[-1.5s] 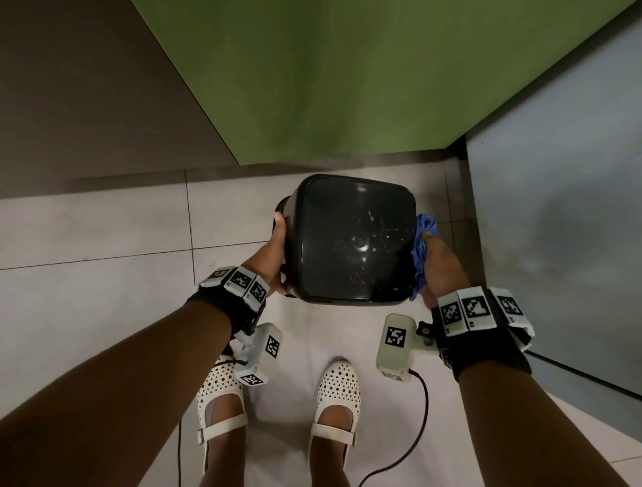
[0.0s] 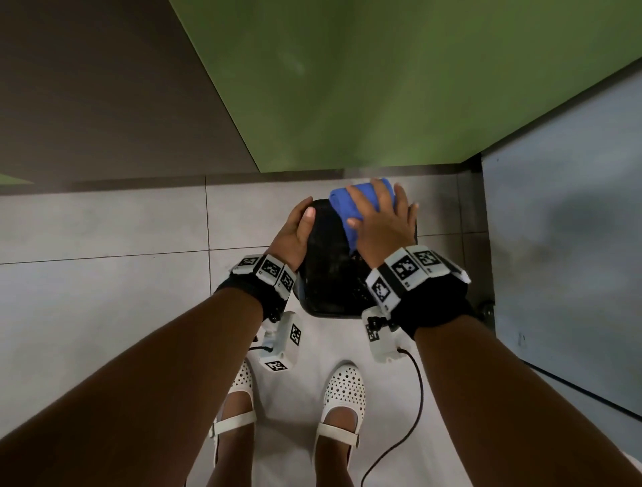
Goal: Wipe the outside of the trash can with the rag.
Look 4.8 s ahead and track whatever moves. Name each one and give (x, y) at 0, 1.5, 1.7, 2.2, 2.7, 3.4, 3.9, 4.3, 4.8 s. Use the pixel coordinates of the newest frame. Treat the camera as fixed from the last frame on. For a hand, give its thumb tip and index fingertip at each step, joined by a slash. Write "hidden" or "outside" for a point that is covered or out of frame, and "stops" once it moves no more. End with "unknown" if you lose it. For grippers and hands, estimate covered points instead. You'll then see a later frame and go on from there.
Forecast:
black plastic trash can: (346, 257) (356, 255) (359, 253) (353, 255) (373, 253) (373, 253) (349, 259) (353, 252) (348, 250)
blue rag: (359, 205) (407, 203) (365, 190) (354, 190) (430, 214) (432, 218) (347, 183) (375, 201) (375, 194)
left hand: (311, 207)/(313, 197) (311, 220)/(311, 214) (326, 266)/(311, 265) (333, 202)/(334, 189) (333, 199)/(332, 187) (331, 199)/(329, 188) (325, 205)/(313, 193) (326, 193)/(327, 191) (331, 203)/(329, 198)
right hand: (351, 215)/(351, 182) (396, 219)/(413, 183) (371, 204)/(367, 161) (353, 204)/(355, 169) (405, 224)/(428, 200) (421, 232)/(446, 209) (358, 202)/(344, 160) (373, 217)/(382, 181) (351, 202)/(365, 168)

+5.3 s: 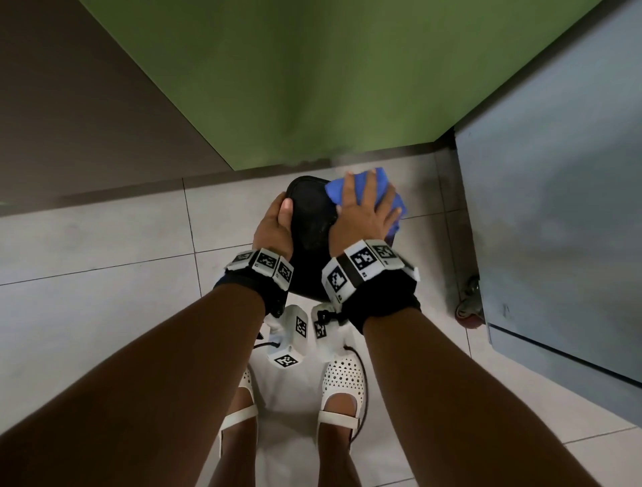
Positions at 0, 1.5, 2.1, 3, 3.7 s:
black plastic trash can: (326, 239) (334, 237) (346, 232) stops
blue rag: (365, 195) (354, 176) (359, 232) (362, 246) (395, 221)
left hand: (286, 199)/(287, 194) (310, 192)/(309, 185) stops
right hand: (338, 210)/(349, 169) (336, 190)/(340, 155) (323, 255)/(331, 216) (331, 262)/(339, 231) (367, 230)/(391, 203)

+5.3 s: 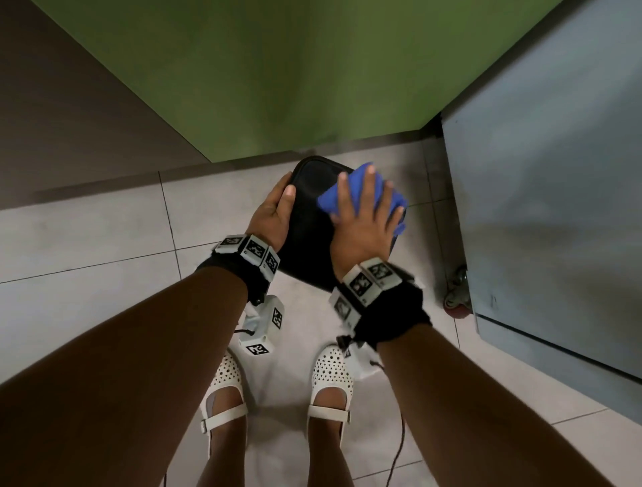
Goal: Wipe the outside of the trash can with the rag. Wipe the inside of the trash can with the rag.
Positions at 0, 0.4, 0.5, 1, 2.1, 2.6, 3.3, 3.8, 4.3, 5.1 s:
black plastic trash can: (334, 223) (334, 224) (336, 227) (343, 236) (337, 246) (342, 261) (341, 254) (333, 259) (329, 267) (325, 269)
blue rag: (362, 197) (412, 169) (415, 192) hidden (392, 299) (403, 265) (424, 199) (308, 181) (328, 189) (339, 191)
left hand: (289, 187)/(293, 173) (294, 170)/(304, 192) (283, 158)/(298, 192) (303, 159)/(305, 213) (245, 208)/(288, 226) (281, 271)/(291, 223) (292, 263)/(286, 212) (275, 186)/(291, 186) (285, 193)/(289, 199) (315, 186)/(312, 199)
right hand: (330, 214)/(343, 178) (414, 170)/(412, 180) (416, 193)/(411, 197) (392, 249)/(387, 246) (394, 301)/(386, 291) (401, 298)/(398, 284) (421, 216)/(443, 167) (305, 208)/(290, 154) (326, 194)/(319, 161) (314, 203)/(336, 172)

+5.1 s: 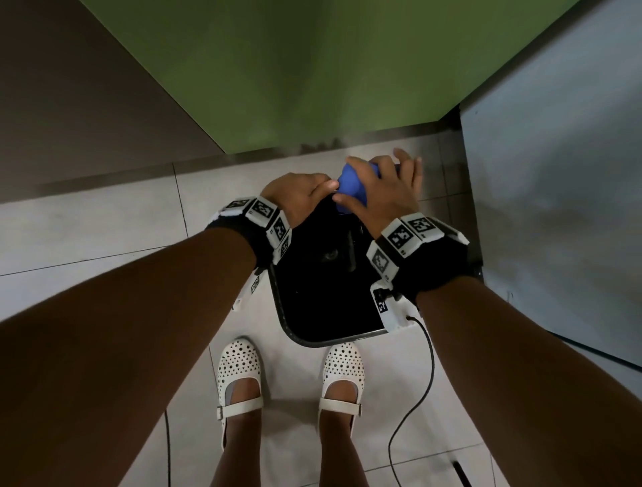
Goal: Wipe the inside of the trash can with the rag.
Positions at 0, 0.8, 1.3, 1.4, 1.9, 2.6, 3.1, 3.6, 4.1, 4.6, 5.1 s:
black plastic trash can: (341, 261) (343, 265) (342, 268) (344, 265) (351, 262) (341, 267) (347, 263) (352, 264) (365, 250) (368, 252) (371, 250)
blue rag: (356, 183) (372, 181) (384, 186) (366, 174) (401, 210) (352, 195) (387, 182) (397, 191) (321, 172) stops
left hand: (332, 178)/(328, 191) (328, 191)/(330, 195) (327, 198)/(330, 199) (325, 196)/(327, 195) (310, 205)/(309, 210) (324, 185)/(319, 203) (323, 188)/(324, 196) (316, 196)/(315, 200) (321, 183)/(321, 184) (316, 184)/(324, 190) (315, 183)/(321, 185)
right hand: (332, 195)/(352, 164) (359, 186)/(368, 159) (374, 193)/(382, 166) (357, 180)/(357, 155) (401, 212)/(410, 190) (345, 196)/(352, 174) (369, 194)/(365, 164) (385, 201)/(399, 168) (326, 183)/(314, 146) (330, 181)/(316, 144) (312, 169)/(320, 142)

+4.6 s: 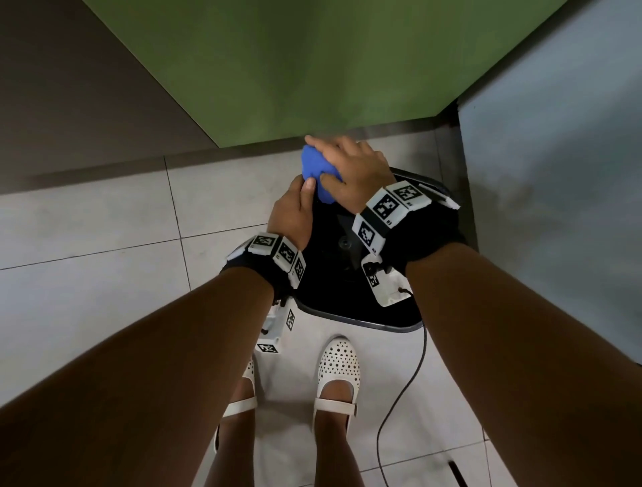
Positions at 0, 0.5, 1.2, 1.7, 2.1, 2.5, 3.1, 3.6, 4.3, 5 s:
blue rag: (320, 170) (318, 168) (357, 173) (419, 189) (359, 167) (372, 161) (412, 196) (373, 156) (385, 187) (404, 185)
left hand: (309, 177)/(318, 184) (308, 176)/(314, 179) (325, 183)/(326, 181) (316, 186)/(315, 187) (317, 154)/(318, 142) (332, 168)/(329, 178) (329, 172)/(324, 182) (334, 178)/(334, 181) (301, 194)/(286, 175) (337, 165)/(329, 177)
right hand: (324, 174)/(309, 136) (305, 161)/(314, 134) (359, 160)/(371, 166) (412, 182)/(428, 187) (358, 152)/(368, 142) (376, 138)/(382, 133) (415, 177)/(429, 174) (364, 138)/(372, 136) (374, 179)/(383, 155) (395, 183)/(417, 159)

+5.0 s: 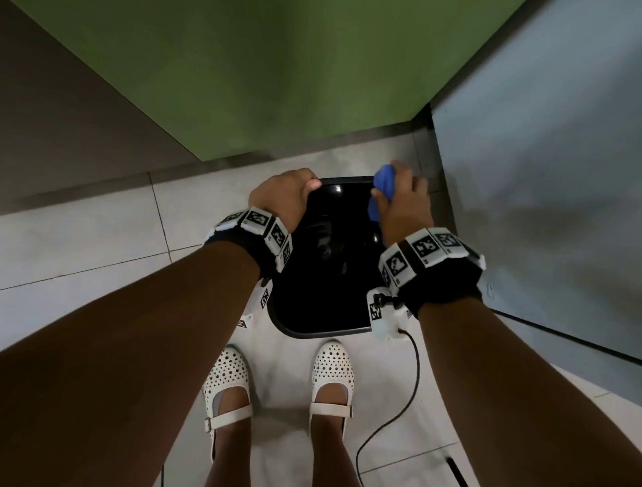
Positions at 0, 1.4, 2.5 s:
black plastic trash can: (337, 255) (335, 247) (314, 244)
blue rag: (383, 190) (284, 171) (361, 184)
left hand: (317, 174)/(311, 185) (283, 187)/(284, 181) (239, 202)/(239, 199)
right hand: (374, 188)/(395, 164) (284, 184)/(272, 147) (358, 181)/(367, 146)

